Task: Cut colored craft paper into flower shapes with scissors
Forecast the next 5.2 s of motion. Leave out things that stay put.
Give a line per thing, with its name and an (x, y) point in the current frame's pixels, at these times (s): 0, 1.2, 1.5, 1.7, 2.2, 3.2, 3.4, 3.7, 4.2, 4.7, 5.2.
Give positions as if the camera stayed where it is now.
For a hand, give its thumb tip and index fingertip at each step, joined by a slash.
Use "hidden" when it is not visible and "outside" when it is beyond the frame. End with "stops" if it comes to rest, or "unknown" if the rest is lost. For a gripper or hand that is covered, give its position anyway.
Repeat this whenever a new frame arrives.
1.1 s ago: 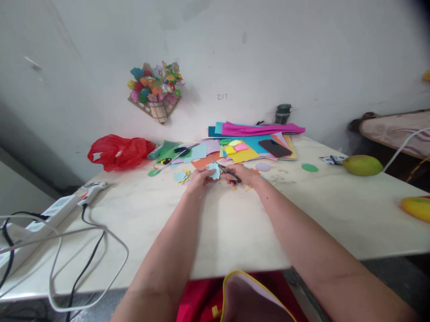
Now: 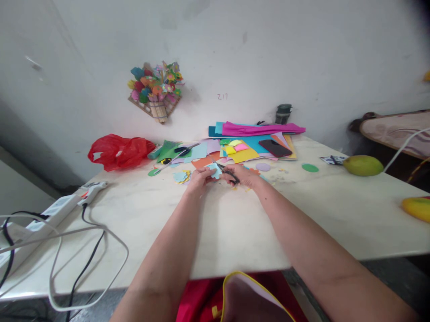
black-handled scissors: (228, 173) (230, 164) (229, 164) (228, 163) (227, 163) (227, 163) (227, 163) (227, 163) (230, 168) stops
light blue paper flower: (214, 170) (220, 176) (221, 177) (219, 175) (214, 170) (217, 167) (217, 167) (217, 167) (212, 164) stops
left hand: (217, 170)/(210, 175) (221, 175)/(215, 176) (222, 176)/(216, 177) (221, 174)/(218, 174) (216, 169)/(213, 169) (219, 168)/(216, 170) (220, 168)/(217, 171) (221, 169)/(219, 168) (215, 166)/(213, 168) stops
right hand: (217, 179)/(222, 176) (224, 168)/(227, 162) (225, 169)/(226, 163) (224, 172)/(225, 164) (223, 173)/(224, 166) (221, 173)/(224, 165) (220, 173)/(223, 164) (223, 172)/(223, 162) (223, 169)/(228, 172) (223, 176)/(228, 179) (221, 175)/(228, 179)

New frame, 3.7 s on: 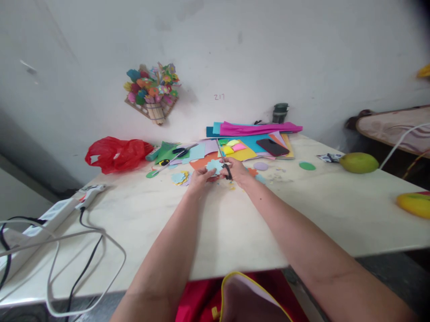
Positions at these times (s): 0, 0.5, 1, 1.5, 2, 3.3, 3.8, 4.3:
left hand: (218, 170)/(216, 169) (212, 166)/(211, 169) (211, 167)/(209, 167) stops
right hand: (220, 172)/(220, 163) (221, 169)/(226, 172) (220, 176)/(225, 179) stops

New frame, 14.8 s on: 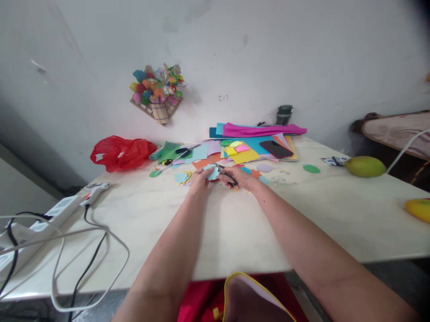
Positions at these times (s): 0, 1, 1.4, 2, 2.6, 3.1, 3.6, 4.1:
black-handled scissors: (226, 174) (227, 166) (230, 163) (229, 163) (232, 162) stops
light blue paper flower: (212, 172) (212, 169) (214, 170) (220, 174) (219, 170) stops
left hand: (216, 167)/(213, 168) (214, 164)/(212, 165) (217, 166)/(216, 168) (225, 173)/(224, 174) (221, 167)/(218, 175) (223, 176)/(223, 167) (219, 168)/(217, 172) (222, 172)/(216, 174)
right hand: (216, 179)/(221, 179) (221, 175)/(224, 170) (222, 170)/(226, 167) (225, 171)/(225, 164) (225, 166)/(227, 164) (226, 168)/(228, 162) stops

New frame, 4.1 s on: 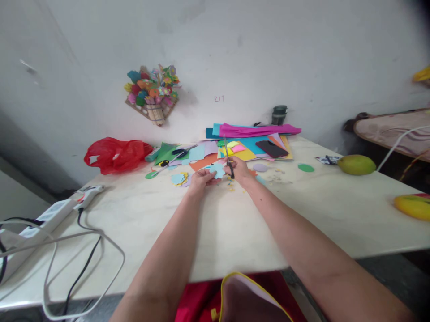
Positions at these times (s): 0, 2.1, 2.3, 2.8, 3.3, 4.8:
black-handled scissors: (228, 162) (226, 169) (228, 168) (246, 153) (230, 167) (225, 176)
light blue paper flower: (217, 170) (178, 178) stops
left hand: (218, 172)/(213, 175) (172, 177)/(171, 176) (169, 176)/(165, 174) (211, 179)/(209, 173) (212, 179)/(210, 176) (210, 178)/(207, 170)
right hand: (223, 168)/(224, 161) (226, 175)/(224, 171) (226, 173)/(225, 167) (246, 156)/(247, 151) (231, 170)/(231, 168) (247, 171)/(248, 167)

